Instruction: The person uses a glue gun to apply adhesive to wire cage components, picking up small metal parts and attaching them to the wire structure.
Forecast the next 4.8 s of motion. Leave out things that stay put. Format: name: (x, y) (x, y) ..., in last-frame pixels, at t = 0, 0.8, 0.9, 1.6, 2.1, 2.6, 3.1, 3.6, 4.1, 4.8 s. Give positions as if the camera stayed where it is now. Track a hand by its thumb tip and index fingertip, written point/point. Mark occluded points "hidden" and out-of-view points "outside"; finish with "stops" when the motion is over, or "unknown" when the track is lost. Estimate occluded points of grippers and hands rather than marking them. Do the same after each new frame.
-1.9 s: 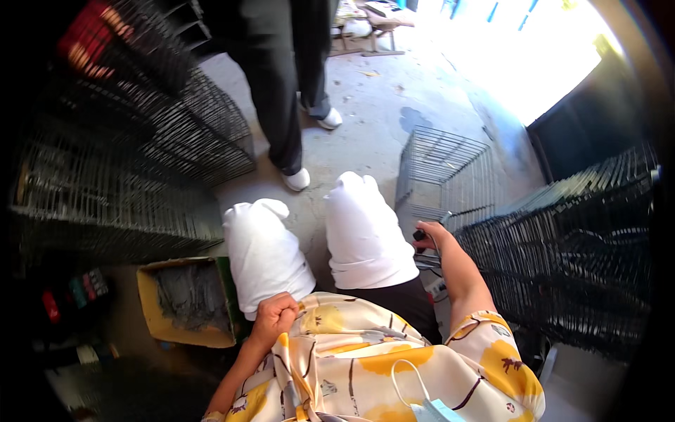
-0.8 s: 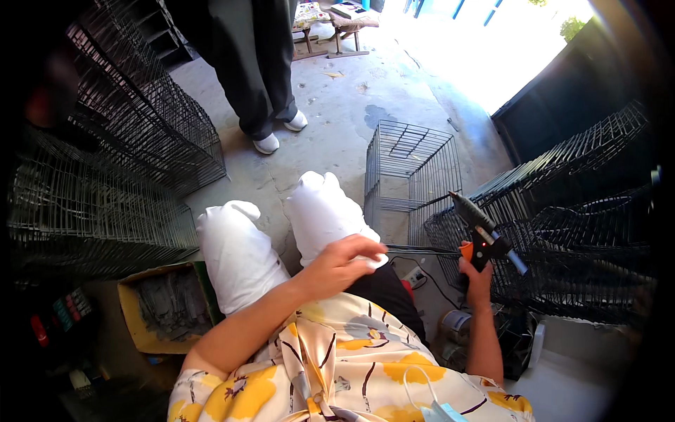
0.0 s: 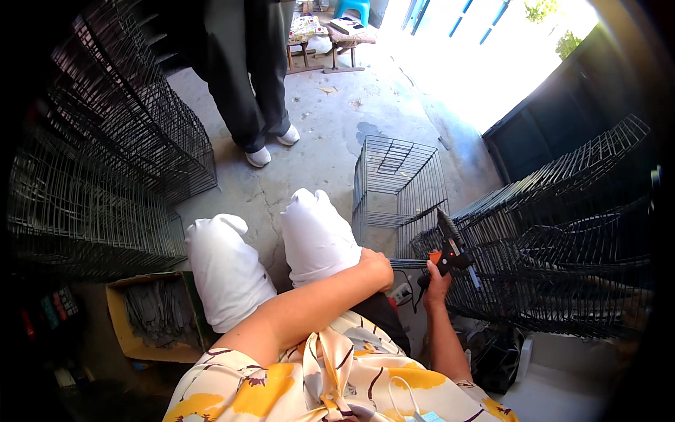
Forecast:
black hot glue gun with orange trigger: (451, 249) (450, 217) (456, 215) (461, 204) (485, 217) (517, 213) (537, 191) (453, 192) (384, 203) (355, 203)
box-shaped wire frame with handles: (403, 196) (398, 180) (398, 181) (397, 178) (384, 171) (315, 236) (147, 261) (163, 252) (166, 285) (188, 274)
left hand: (378, 283)/(378, 271) (376, 246)/(377, 243) (381, 234)/(383, 233) (385, 238)/(383, 242) (406, 257)/(395, 246) (391, 249)/(387, 248) (232, 262)/(273, 272) (167, 263)/(202, 280) (225, 239)/(246, 258) (164, 339)/(165, 336)
right hand: (430, 263)/(435, 254) (435, 234)/(435, 233) (439, 231)/(440, 230) (447, 230)/(449, 226) (458, 239)/(466, 222) (471, 249)/(507, 208) (506, 284)/(497, 199) (424, 272)/(411, 194) (374, 273)/(348, 217) (361, 260)/(336, 220)

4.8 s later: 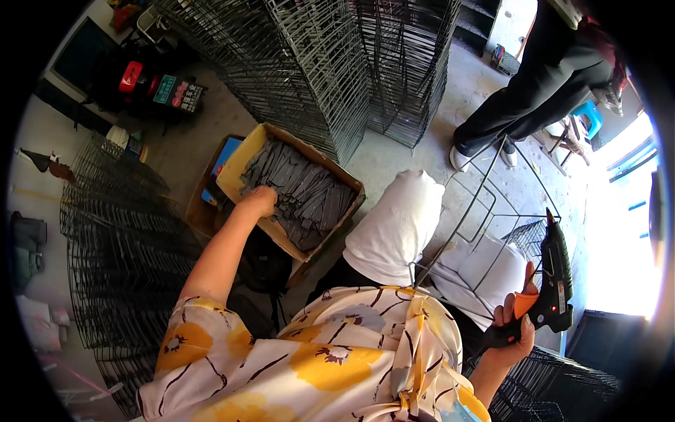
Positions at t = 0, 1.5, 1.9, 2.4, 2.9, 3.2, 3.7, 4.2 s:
black hot glue gun with orange trigger: (553, 285) (539, 283) (536, 281) (530, 280) (536, 280) (536, 277) (556, 296) (534, 274)
small grey strip: hidden (431, 226) (437, 233) (445, 230) (448, 220) (447, 216) (455, 214) (455, 214)
left hand: (269, 205)/(272, 204) (431, 229)/(430, 229) (432, 239)/(445, 201) (443, 230)/(460, 201) (452, 224)/(464, 190) (454, 220)/(466, 200) (461, 209)/(469, 203) (461, 198)/(472, 204)
right hand: (526, 319)/(530, 281) (522, 318)/(518, 276) (517, 322)/(511, 284) (511, 321)/(509, 279) (519, 317)/(514, 278) (518, 318)/(514, 275) (521, 341)/(542, 295) (517, 318)/(516, 283)

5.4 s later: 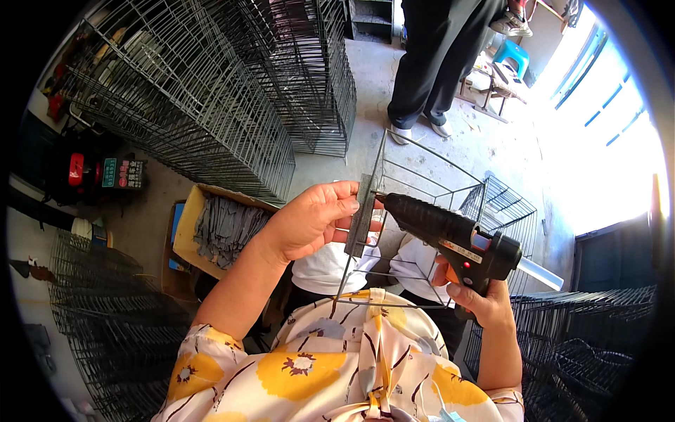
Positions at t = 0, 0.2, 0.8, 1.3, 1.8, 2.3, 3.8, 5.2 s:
black hot glue gun with orange trigger: (459, 238) (459, 238) (454, 244) (445, 276) (457, 239) (462, 234) (484, 180) (340, 137)
left hand: (362, 201)/(378, 197) (362, 201)/(378, 199) (359, 204)/(375, 198) (356, 206)/(360, 187) (361, 207)/(379, 205) (362, 207)/(379, 204) (361, 210)/(380, 204) (378, 242)/(376, 223)
right hand: (450, 290)/(448, 254) (448, 288)/(447, 255) (444, 294)/(442, 263) (443, 322)/(445, 286) (448, 288)/(448, 251) (452, 286)/(449, 254) (485, 256)/(504, 198) (383, 195)/(376, 186)

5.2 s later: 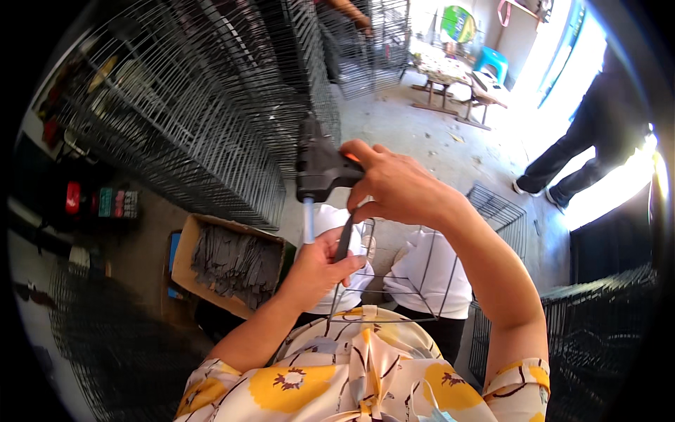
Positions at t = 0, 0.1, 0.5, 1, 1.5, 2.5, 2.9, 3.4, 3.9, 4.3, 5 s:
black hot glue gun with orange trigger: (320, 166) (320, 161) (325, 153) (328, 151) (438, 157) (422, 270) (418, 303) (421, 252) (424, 269) (433, 278) (358, 149)
box-shaped wire frame with handles: (399, 248) (396, 245) (396, 245) (396, 245) (389, 235) (393, 235) (391, 235) (392, 237) (394, 235) (396, 234) (400, 236)
left hand: (364, 261)/(361, 243) (360, 256)/(361, 239) (347, 241)/(364, 234) (346, 254)/(358, 244) (320, 224)/(361, 230) (287, 232)/(349, 210) (280, 229)/(348, 205) (282, 231)/(346, 211) (285, 231)/(348, 210) (285, 228)/(351, 208) (382, 265)/(351, 208)
right hand: (364, 217)/(357, 208) (364, 214)/(357, 207) (359, 216)/(361, 207) (357, 214)/(350, 206) (421, 249)/(445, 198) (410, 314)/(409, 283) (411, 346)/(411, 312) (410, 296)/(413, 260) (412, 315)/(415, 278) (423, 326)/(419, 290) (373, 220)/(362, 210)

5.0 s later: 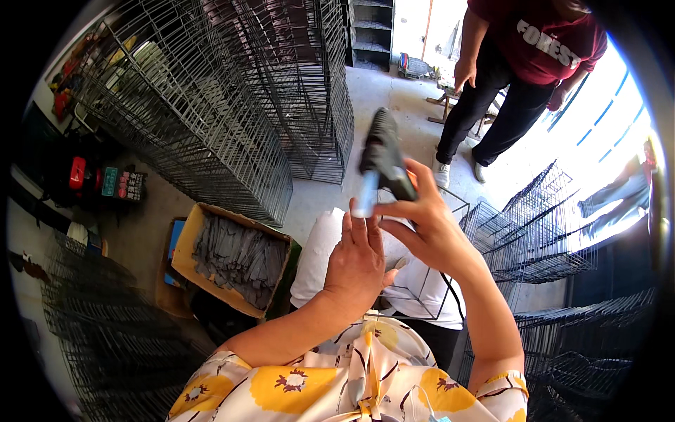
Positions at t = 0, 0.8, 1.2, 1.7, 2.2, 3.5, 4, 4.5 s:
black hot glue gun with orange trigger: (383, 156) (354, 154) (363, 156) (353, 158) (272, 281) (479, 273) (481, 274) (474, 275)
small grey strip: (360, 234) (359, 228) (366, 230) (362, 230) (351, 231) (358, 236) (357, 237) (347, 240)
left hand: (389, 271)/(366, 213) (353, 257)/(352, 258) (365, 254)/(352, 265) (360, 250)/(347, 257) (345, 238)/(356, 238) (351, 205)/(374, 225) (351, 216)/(361, 225) (343, 234)/(348, 233)
right hand: (390, 226)/(380, 216) (377, 212)/(368, 202) (386, 217)/(373, 204) (379, 218)/(367, 205) (350, 363)/(334, 352) (453, 317)/(457, 273) (459, 318)/(458, 280) (453, 321)/(451, 280)

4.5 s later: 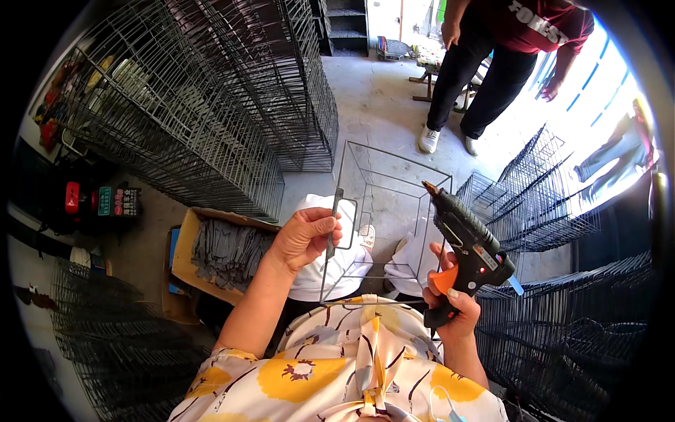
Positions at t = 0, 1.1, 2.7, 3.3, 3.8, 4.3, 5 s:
black hot glue gun with orange trigger: (470, 244) (462, 267) (530, 229) (506, 229) (489, 237) stops
box-shaped wire frame with handles: (388, 225) (367, 240) (409, 218) (400, 222) stops
small grey strip: (334, 223) (304, 249) hidden hidden hidden hidden hidden
left hand: (330, 217)/(335, 216) (329, 164)/(333, 172) (360, 312)/(372, 309) (264, 255)/(262, 261) (276, 258)/(268, 259) (268, 253)/(261, 249) (256, 243)/(260, 240)
right hand: (454, 295)/(447, 252) (452, 321)/(436, 274) (510, 281)/(506, 243) (500, 279)/(487, 245) (478, 284)/(467, 256) (473, 285)/(461, 257) (479, 280)/(466, 251)

